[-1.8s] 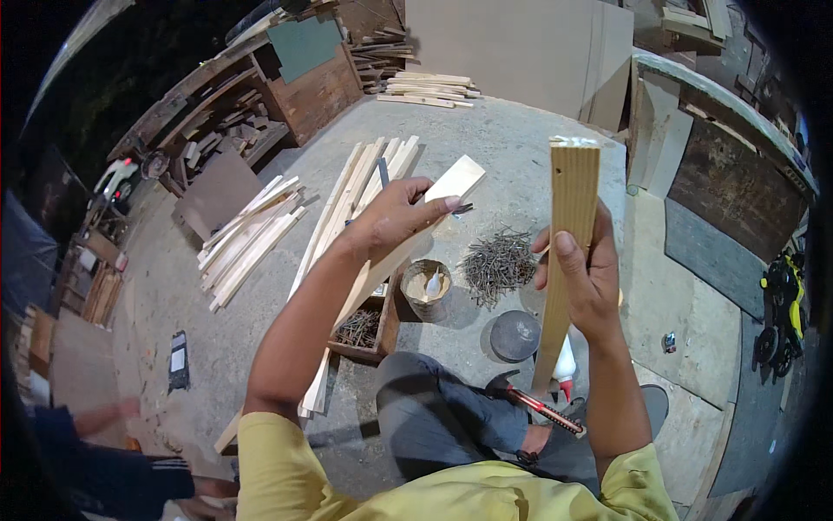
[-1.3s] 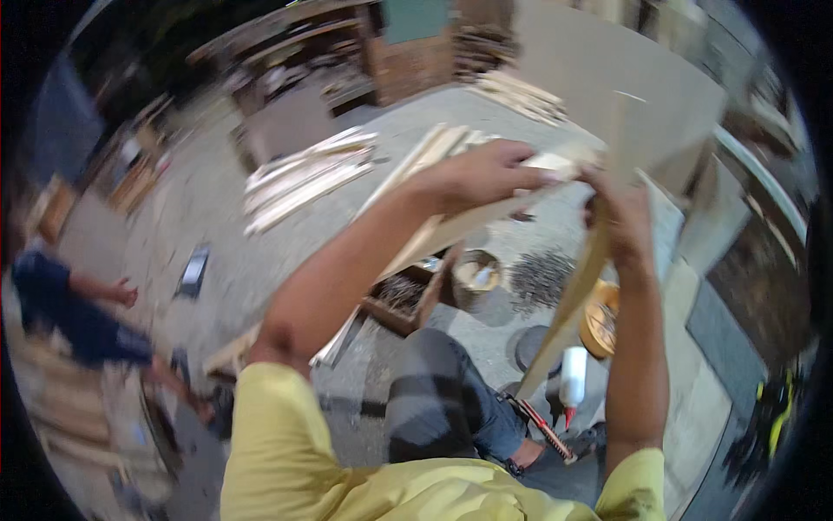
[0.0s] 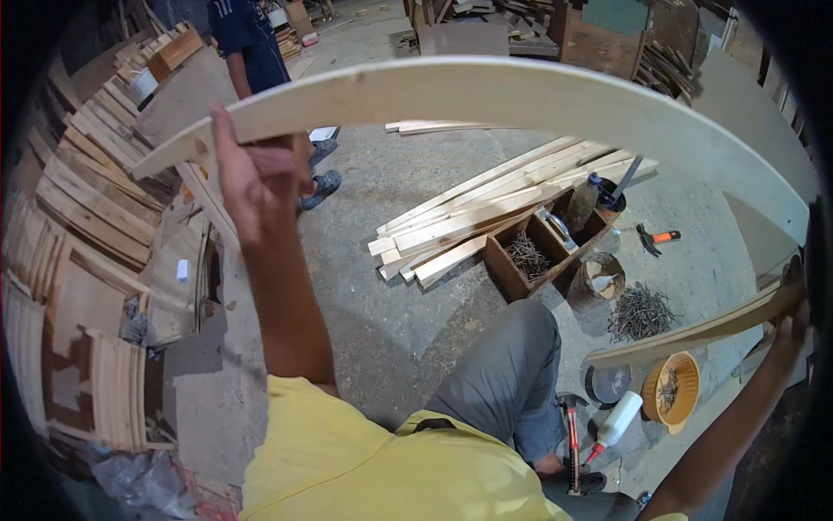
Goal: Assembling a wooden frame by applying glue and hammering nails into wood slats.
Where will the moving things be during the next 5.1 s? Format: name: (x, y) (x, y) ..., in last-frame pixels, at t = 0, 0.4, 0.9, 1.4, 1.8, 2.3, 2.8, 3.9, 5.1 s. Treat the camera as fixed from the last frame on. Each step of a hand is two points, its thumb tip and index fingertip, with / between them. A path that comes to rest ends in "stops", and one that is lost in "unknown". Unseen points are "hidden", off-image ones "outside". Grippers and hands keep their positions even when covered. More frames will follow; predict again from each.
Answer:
long pale wooden slat: (416, 91) (443, 63) (575, 94) (626, 81) (615, 72) (632, 102) (635, 107) (670, 135) (699, 137)
short wooden slat: (709, 332) (689, 318) (712, 300) (714, 287) (698, 274) (704, 282) (706, 284) (700, 300) (720, 292)
left hand: (218, 116)/(243, 99) (251, 60)/(268, 57) (518, 69)/(489, 39) (618, 107)/(637, 60) (610, 95)/(624, 46) (626, 126)/(646, 84) (624, 126)/(649, 83) (708, 203)/(688, 141) (758, 246)/(738, 215)
right hand: (810, 269)/(809, 246) (774, 287)/(781, 249) (774, 255)/(768, 238) (727, 244)/(744, 246) (711, 231)/(743, 228) (719, 226)/(754, 214) (722, 224)/(757, 211) (721, 242)/(755, 230) (719, 247)/(759, 238)

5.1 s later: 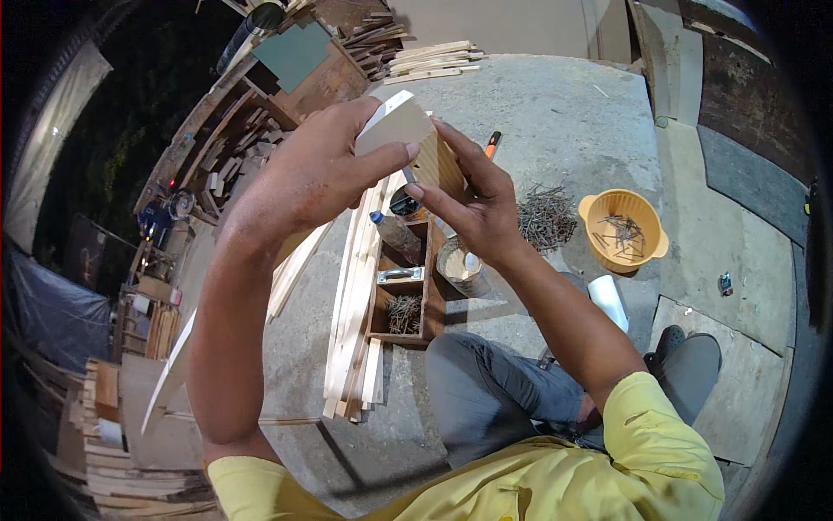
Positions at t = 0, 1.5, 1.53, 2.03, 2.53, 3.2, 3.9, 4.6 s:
long pale wooden slat: (247, 234) (256, 235) (256, 235) (227, 288) (230, 287) (232, 287) (226, 283) (344, 81)
short wooden slat: (462, 215) (471, 219) (472, 218) (472, 227) (469, 232) (467, 233) (458, 268) (495, 245)
left hand: (413, 151)/(388, 152) (420, 155)/(400, 147) (420, 154)/(400, 148) (422, 156)/(399, 140) (426, 153)/(407, 137) (425, 152)/(406, 129) (416, 160)/(380, 131) (467, 174)/(426, 159)
right hand: (410, 196)/(431, 121) (424, 201)/(446, 126) (424, 202)/(446, 126) (453, 157)/(448, 116) (448, 138)/(428, 131) (446, 137)/(430, 127) (460, 126)/(426, 81) (466, 89)/(440, 34)

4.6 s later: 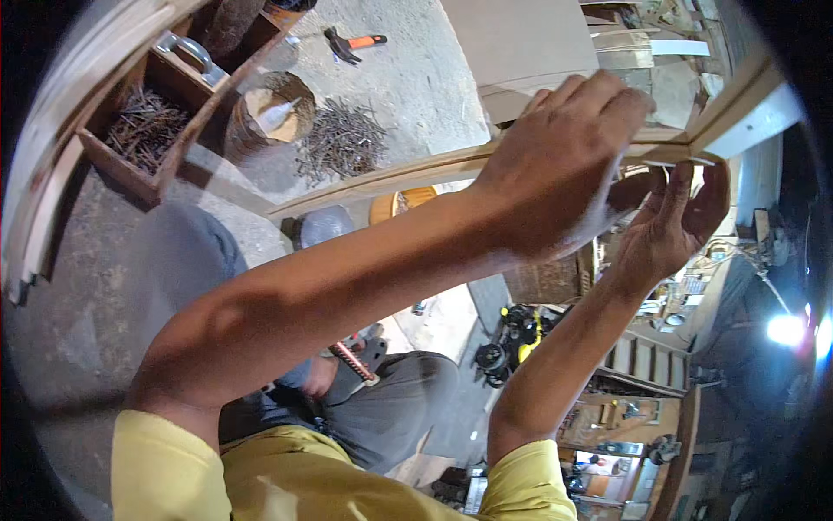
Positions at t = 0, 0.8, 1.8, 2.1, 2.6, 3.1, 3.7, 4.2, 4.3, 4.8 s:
long pale wooden slat: (742, 111) (780, 143) hidden hidden hidden (657, 5) hidden hidden hidden hidden
short wooden slat: (442, 169) (470, 177) (554, 186) (596, 194) (597, 191) (534, 120) (636, 194) (626, 198) stops
steel nail: hidden hidden hidden hidden hidden hidden (496, 168) (742, 182) stops
left hand: (646, 191)/(641, 125) (688, 169)/(672, 152) (719, 222)/(747, 209) (684, 128)/(687, 67) (675, 138)/(695, 70) (629, 16)/outside (668, 146)/(683, 68) (657, 137)/(674, 71) (658, 138)/(677, 75) (661, 143)/(672, 75)
right hand: (681, 167)/(714, 159) (690, 179)/(723, 175) (656, 153)/(702, 142) (660, 148)/(702, 138) (612, 160)/(648, 147) (393, 203)/(391, 203) (495, 166)/(504, 156) (740, 172)/(744, 161) (738, 167)/(742, 156) (739, 163)/(743, 152)

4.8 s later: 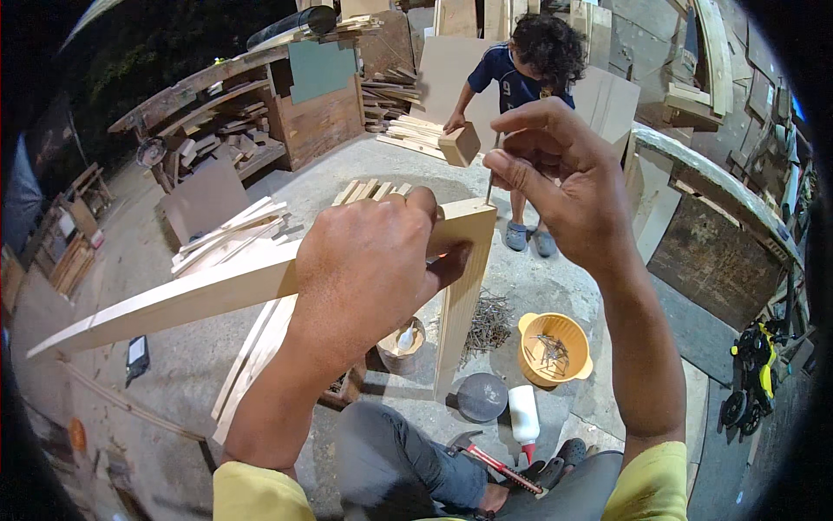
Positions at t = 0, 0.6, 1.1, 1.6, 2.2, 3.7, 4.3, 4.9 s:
long pale wooden slat: (247, 280) (252, 281) (251, 275) (265, 269) (249, 271) stops
red-handled claw hammer: (495, 464) (495, 464) (495, 464) (495, 464) (493, 454) (724, 116) (580, 122) (773, 158)
steel nail: (493, 169) (490, 175) (487, 182) (488, 190) stops
right hand: (493, 159)/(496, 133) (490, 161)/(495, 132) (488, 186)/(492, 157) (523, 307)/(525, 275) (486, 459)/(486, 450) (675, 109)/(671, 78) (673, 151)/(667, 127) (707, 105)/(707, 83)

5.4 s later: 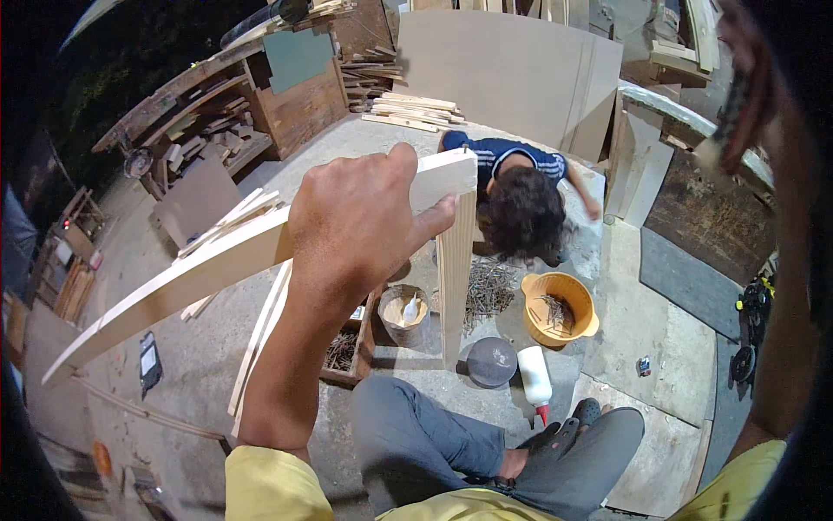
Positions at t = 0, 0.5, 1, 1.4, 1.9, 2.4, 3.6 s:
long pale wooden slat: (241, 251) (241, 250) (240, 251) (245, 249) (302, 215) (379, 179) (239, 266)
short wooden slat: (454, 276) (454, 278) (454, 283) (464, 278) (463, 266) (452, 250) (453, 275)
red-handled claw hammer: (745, 78) (714, 106) (572, 123) (539, 351) (487, 418) stops
left hand: (449, 200)/(387, 188) (451, 201)/(391, 190) (445, 204)/(390, 188) (441, 202)/(388, 167) (417, 196)/(374, 168) (411, 202)/(354, 153) (436, 229)/(402, 198)
right hand: (638, 71)/(623, 38) (642, 39)/(609, 11) (627, 128)/(610, 74) (533, 375)/(535, 346) (479, 423)/(480, 417) (564, 312)/(564, 313) (478, 118)/(476, 126)

